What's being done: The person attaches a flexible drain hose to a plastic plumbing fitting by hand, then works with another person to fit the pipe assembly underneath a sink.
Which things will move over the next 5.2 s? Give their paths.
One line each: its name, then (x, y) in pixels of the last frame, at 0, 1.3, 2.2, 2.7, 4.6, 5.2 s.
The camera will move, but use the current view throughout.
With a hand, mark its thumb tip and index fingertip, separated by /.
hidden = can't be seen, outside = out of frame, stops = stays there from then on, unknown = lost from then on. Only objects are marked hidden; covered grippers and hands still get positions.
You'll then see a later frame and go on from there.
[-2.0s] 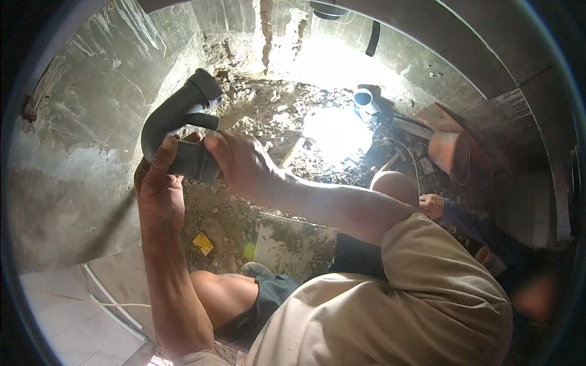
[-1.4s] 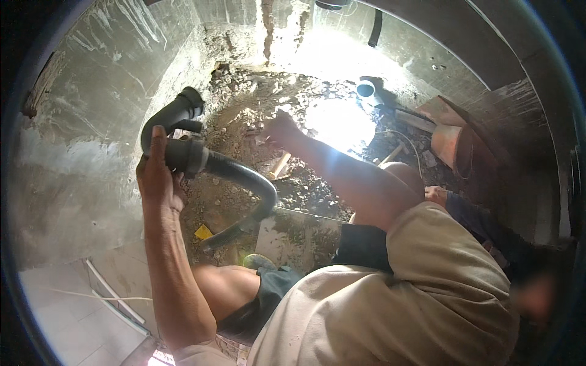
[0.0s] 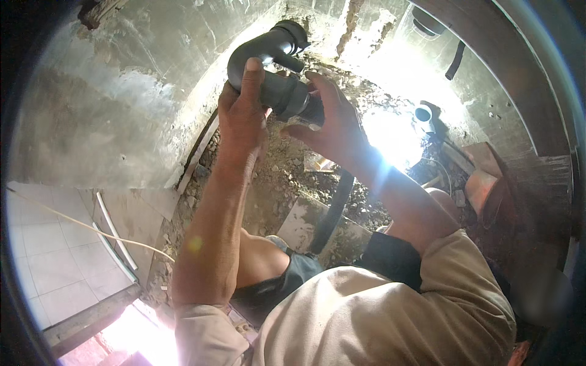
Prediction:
dark grey plastic U-bend trap fitting: (255, 57) (247, 59) (231, 53) (210, 65) (212, 68) (234, 57)
dark corrugated flexible drain hose: (346, 183) (353, 195) (312, 188) hidden (331, 144) (311, 154)
left hand: (257, 62)/(264, 67) (252, 67)/(252, 72) (240, 56)/(239, 68) (209, 67)/(213, 72) (206, 61)/(227, 75) (234, 62)/(248, 63)
right hand: (288, 126)/(310, 77) (275, 130)/(297, 85) (268, 118)/(281, 83) (224, 144)/(254, 91) (248, 125)/(268, 77) (281, 76)/(269, 81)

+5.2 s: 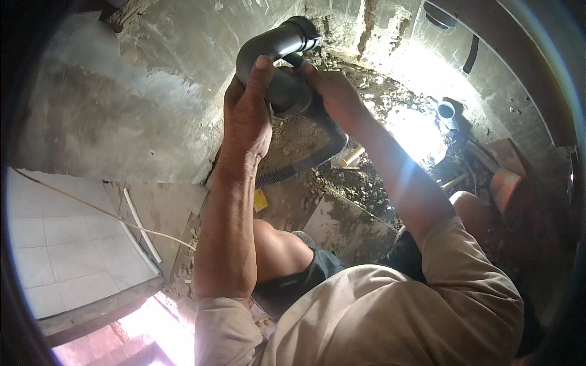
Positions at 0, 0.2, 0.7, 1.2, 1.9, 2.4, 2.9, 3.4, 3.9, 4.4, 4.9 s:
dark grey plastic U-bend trap fitting: (259, 53) (253, 53) (246, 61) (242, 69) (247, 65) (247, 57) (264, 67) (263, 80) (241, 67) (257, 73) (261, 71)
dark corrugated flexible drain hose: (336, 145) (337, 163) (345, 156) (375, 116) (386, 123) (365, 179) (384, 184) (403, 120) (398, 97) (416, 115) (419, 102)
left hand: (259, 58)/(273, 59) (251, 53)/(268, 59) (251, 63)/(256, 64) (251, 61)/(256, 67) (256, 63)/(265, 69) (250, 59)/(260, 59) (270, 71)/(278, 70) (263, 69)/(265, 78) (252, 67)/(252, 64) (270, 78)/(267, 74) (276, 77)/(270, 73)
right hand: (304, 70)/(294, 77) (293, 96)/(307, 60) (294, 99)/(297, 63) (288, 115)/(298, 70) (292, 106)/(303, 65) (295, 83)/(297, 81) (309, 79)/(312, 83) (297, 109)/(302, 71) (292, 106)/(287, 66) (313, 121)/(309, 74) (316, 114)/(303, 78)

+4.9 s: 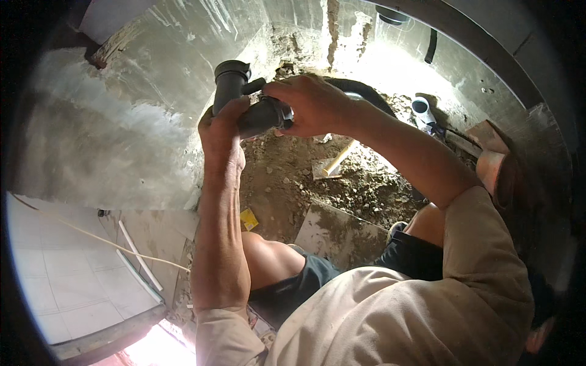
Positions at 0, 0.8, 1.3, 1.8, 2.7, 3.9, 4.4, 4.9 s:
dark grey plastic U-bend trap fitting: (230, 96) (228, 106) (222, 104) (200, 109) (165, 135) (151, 157) (143, 162) (203, 106)
dark corrugated flexible drain hose: (377, 101) (356, 114) (346, 108) (325, 61) (302, 99) (283, 124) (280, 130) (325, 84)
left hand: (242, 100)/(239, 97) (237, 105)/(236, 106) (234, 106)/(229, 103) (203, 113)/(202, 104) (164, 140)/(167, 136) (143, 162)/(145, 152) (133, 165)/(139, 150) (208, 115)/(207, 113)
right hand: (283, 129)/(267, 97) (277, 134)/(255, 104) (275, 144)/(258, 95) (337, 81)/(332, 56) (351, 121)/(353, 106) (369, 137)/(366, 124) (373, 129)/(370, 121) (367, 128)/(370, 116)

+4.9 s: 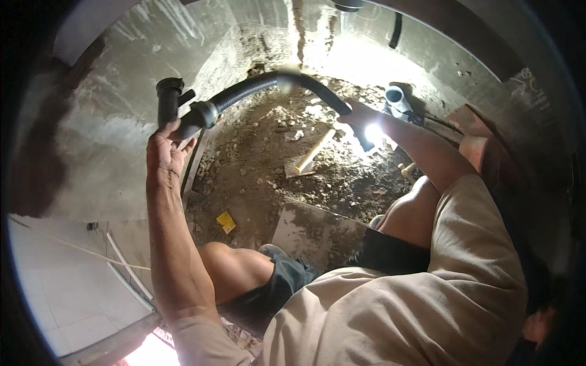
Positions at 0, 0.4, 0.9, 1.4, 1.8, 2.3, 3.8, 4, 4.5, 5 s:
dark grey plastic U-bend trap fitting: (171, 112) (260, 70) (316, 54) (319, 57) (303, 74) (351, 119) (335, 48) (350, 49) (350, 37) (363, 32)
dark corrugated flexible drain hose: (295, 79) (358, 55) (366, 57) (383, 27) (378, 52) (367, 63) (365, 41) (376, 43) (361, 71) (360, 71)
left hand: (175, 120)/(176, 117) (276, 83)/(269, 72) (323, 56)/(317, 53) (325, 72)/(333, 51) (299, 94)/(311, 76) (349, 127)/(351, 122) (339, 64)/(338, 48) (356, 64)/(356, 49) (357, 46)/(351, 32) (368, 46)/(362, 28)
right hand: (339, 120)/(343, 108) (363, 126)/(367, 122) (365, 120)/(364, 111) (380, 63)/(382, 69) (386, 38)/(375, 45) (356, 41)/(356, 47) (397, 108)/(397, 108) (391, 89)/(389, 85) (352, 45)/(361, 29) (369, 35)/(367, 29)

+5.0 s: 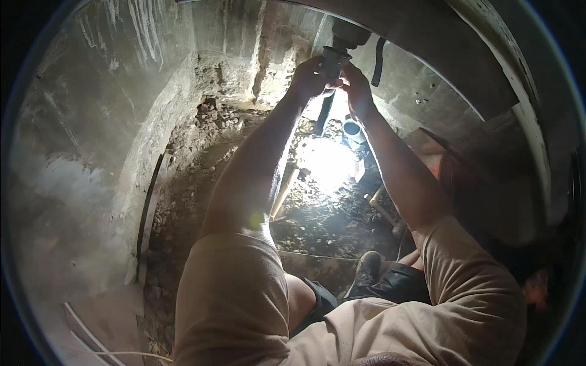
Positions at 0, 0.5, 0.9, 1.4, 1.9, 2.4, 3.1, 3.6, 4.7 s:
dark grey plastic U-bend trap fitting: (332, 66) (325, 53) (328, 58) (334, 51) (332, 51) (335, 53) (330, 53) (331, 52) (336, 51)
dark corrugated flexible drain hose: (326, 108) (316, 102) (317, 100) (317, 107) (308, 121) (314, 118) (314, 114) (311, 111) (307, 115)
left hand: (337, 81)/(329, 62) (322, 62)/(317, 50) (330, 67)/(323, 51) (347, 67)/(334, 41) (344, 64)/(325, 38) (342, 66)/(326, 47) (341, 67)/(322, 41) (340, 68)/(322, 43) (335, 57)/(332, 45)
right hand: (340, 69)/(335, 63) (315, 60)/(326, 44) (331, 60)/(334, 40) (341, 56)/(353, 33) (334, 57)/(343, 32) (340, 53)/(350, 31) (331, 54)/(350, 32) (351, 51)/(355, 41) (323, 42)/(351, 36)

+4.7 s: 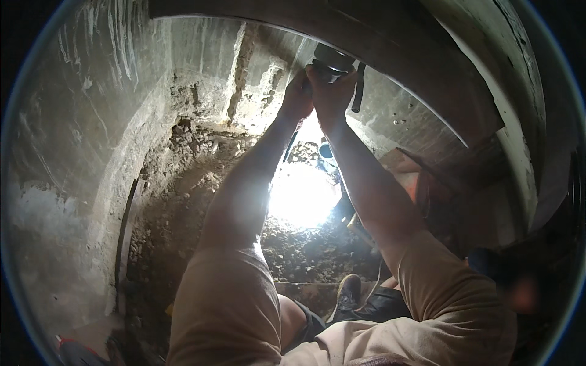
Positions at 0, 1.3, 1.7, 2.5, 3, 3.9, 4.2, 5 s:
dark corrugated flexible drain hose: (291, 143) (298, 130) (304, 139) (299, 143) (296, 132) (298, 140) (301, 143) (349, 92)
left hand: (323, 84)/(320, 70) (335, 81)/(323, 65) (334, 87)/(318, 67) (329, 87)/(316, 69) (324, 88)/(317, 68) (328, 86)/(320, 70) (330, 80)/(317, 64) (333, 85)/(315, 60)
right hand: (312, 68)/(340, 62) (328, 81)/(341, 58) (342, 77)/(346, 65) (319, 78)/(333, 74) (333, 90)/(336, 77) (302, 92)/(320, 84) stops

